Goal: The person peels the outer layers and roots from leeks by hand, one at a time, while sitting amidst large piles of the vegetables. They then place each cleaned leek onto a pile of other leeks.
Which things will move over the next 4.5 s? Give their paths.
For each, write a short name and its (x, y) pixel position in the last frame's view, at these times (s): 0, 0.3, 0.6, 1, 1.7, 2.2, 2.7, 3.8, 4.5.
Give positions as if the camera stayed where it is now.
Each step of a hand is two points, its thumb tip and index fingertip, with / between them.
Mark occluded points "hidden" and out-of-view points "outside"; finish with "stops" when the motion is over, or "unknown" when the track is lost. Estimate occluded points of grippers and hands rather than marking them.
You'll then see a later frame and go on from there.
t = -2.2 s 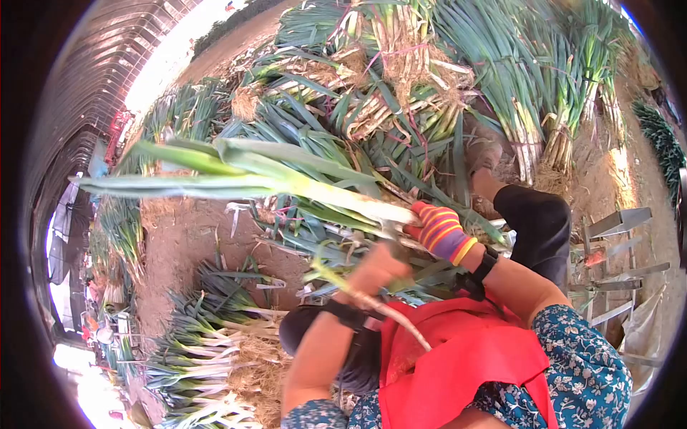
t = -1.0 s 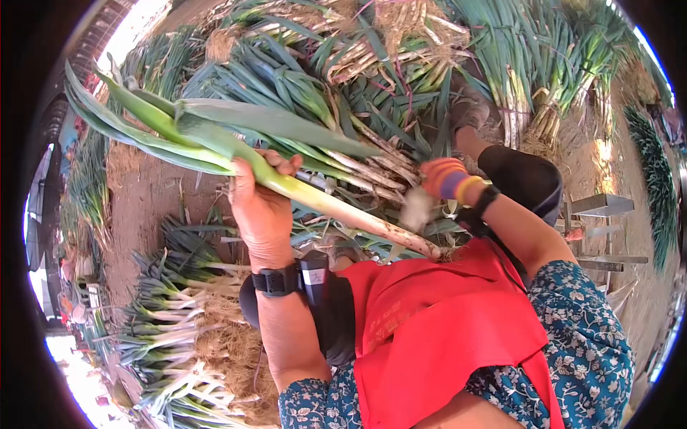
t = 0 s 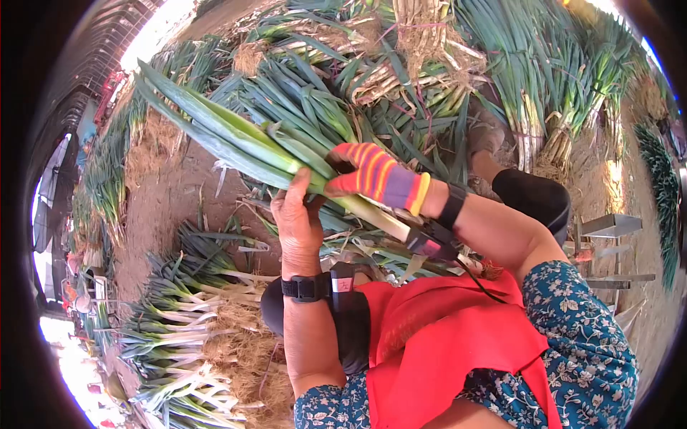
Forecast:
leek with green leaves: (311, 180) (319, 184) (310, 192) (303, 196) (322, 196) (334, 197) (312, 206) (328, 187) (323, 188)
left hand: (297, 172)/(302, 160) (313, 171)/(313, 165) (295, 174)/(292, 173) (270, 182)/(272, 181) (298, 173)/(294, 176) (314, 172)/(315, 173) (258, 183)/(278, 182) (339, 180)/(345, 178) (348, 187)/(348, 180)
right hand: (332, 194)/(326, 171) (332, 191)/(328, 171) (403, 243)/(391, 216) (438, 197)/(436, 180) (398, 219)/(400, 211) (409, 223)/(408, 221) (473, 230)/(474, 227) (411, 203)/(420, 197) (410, 208)/(411, 196)

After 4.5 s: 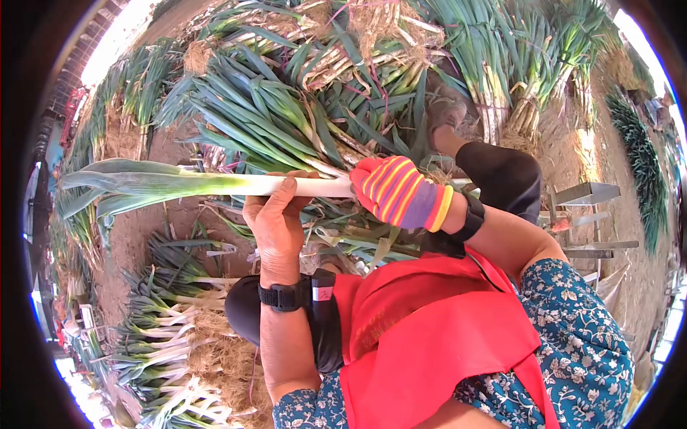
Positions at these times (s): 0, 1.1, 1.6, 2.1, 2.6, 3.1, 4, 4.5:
leek with green leaves: (263, 186) (250, 241) (254, 262) (265, 268) (273, 270) (260, 279) (239, 277) (235, 276)
left hand: (288, 181)/(289, 174) (229, 274)/(209, 257) (253, 283)/(231, 265) (279, 258)/(273, 242) (295, 261)/(288, 247) (298, 262)/(288, 248) (291, 262)/(282, 248) (299, 258)/(292, 245)
right hand: (362, 195)/(362, 182) (434, 135)/(432, 131) (388, 183)/(380, 152) (392, 200)/(385, 183) (396, 202)/(393, 193) (430, 176)/(428, 161) (368, 241)/(352, 221) (340, 247)/(344, 248)

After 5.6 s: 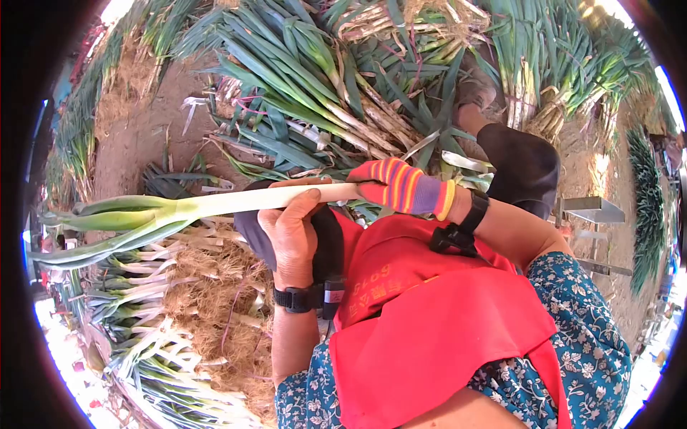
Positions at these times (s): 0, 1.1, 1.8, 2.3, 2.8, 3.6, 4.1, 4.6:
leek with green leaves: (320, 99) (321, 92) (336, 62) (336, 67) (286, 92) (330, 47) (306, 88) (293, 98)
left hand: (311, 193)/(309, 180) (190, 182)/(190, 173) (301, 82)/(300, 84) (338, 73)/(334, 63) (280, 80)/(265, 72) (364, 82)/(355, 79) (318, 72)/(314, 66) (303, 81)/(290, 81)
right hand: (365, 189)/(355, 179) (376, 141)/(377, 129) (374, 131)/(364, 133) (356, 102)/(360, 78) (422, 116)/(423, 96) (388, 131)/(398, 117) (407, 143)/(416, 115) (426, 83)/(432, 74)

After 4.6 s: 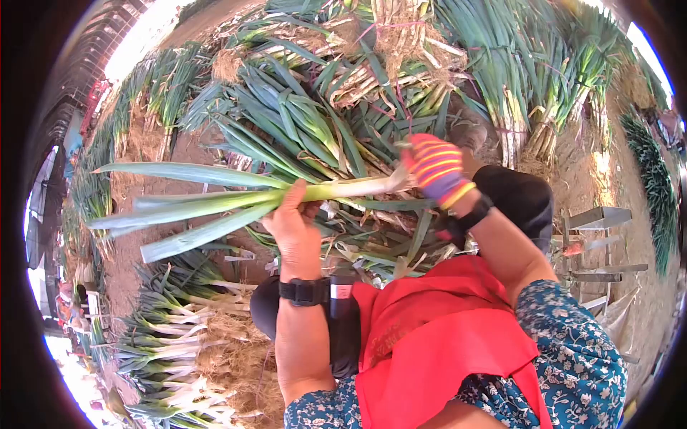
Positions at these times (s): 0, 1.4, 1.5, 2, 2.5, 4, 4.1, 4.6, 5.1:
leek with green leaves: (295, 194) (260, 255) (256, 258) (280, 257) (285, 276) (310, 219) (307, 222) (286, 241) (289, 240)
left hand: (301, 181)/(290, 180) (182, 236)/(199, 237) (178, 239)/(195, 241) (287, 256)/(285, 245) (307, 284)/(291, 261) (253, 238)/(262, 233) (251, 240)/(261, 235) (270, 241)/(267, 235) (279, 232)/(280, 233)
right hand: (410, 156)/(413, 147) (464, 206)/(464, 193) (442, 204)/(440, 182) (372, 263)/(377, 248) (393, 254)/(384, 241) (418, 198)/(415, 160) (406, 202)/(402, 167) (413, 212)/(402, 184) (421, 210)/(416, 192)

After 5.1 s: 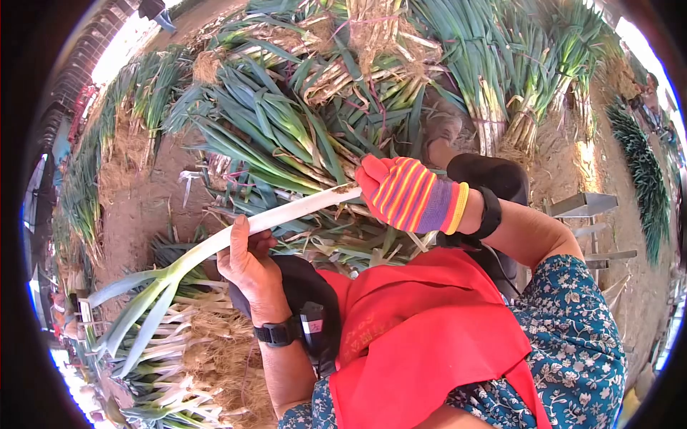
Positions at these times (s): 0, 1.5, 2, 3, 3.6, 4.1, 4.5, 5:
leek with green leaves: (247, 227) (245, 237) (234, 241) (249, 256) (276, 235) (277, 236) (263, 239) (272, 245)
left hand: (237, 220)/(241, 222) (240, 232)/(239, 233) (246, 229)/(244, 228) (290, 236)/(285, 234) (276, 231)/(278, 226) (289, 242)/(280, 227) (301, 233)/(290, 224) (303, 234)/(289, 226)
right hand: (377, 196)/(370, 177) (397, 168)/(401, 157) (346, 213)/(349, 204) (379, 207)/(377, 197) (390, 231)/(384, 209) (401, 216)/(398, 191) (369, 192)/(373, 177) (310, 202)/(312, 194)

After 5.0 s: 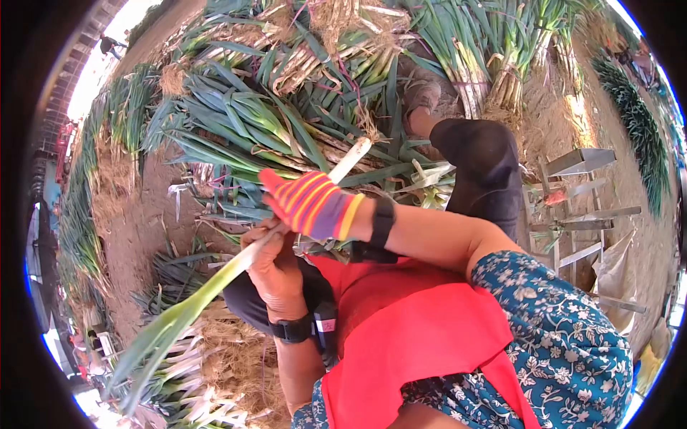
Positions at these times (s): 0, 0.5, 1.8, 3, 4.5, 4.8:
leek with green leaves: (252, 252) (244, 267) outside hidden hidden hidden
leek with green leaves: hidden hidden (263, 171) (278, 131) (217, 211) (200, 229)
left hand: (279, 237)/(264, 231) (272, 257)/(254, 249) outside (263, 152)/(266, 153) (220, 208)/(211, 189) (208, 227)/(203, 215)
right hand: (284, 200)/(286, 192) (360, 150)/(356, 141) (343, 190)/(343, 186) (345, 186)/(336, 171) (301, 220)/(291, 178) (316, 134)/(312, 136)

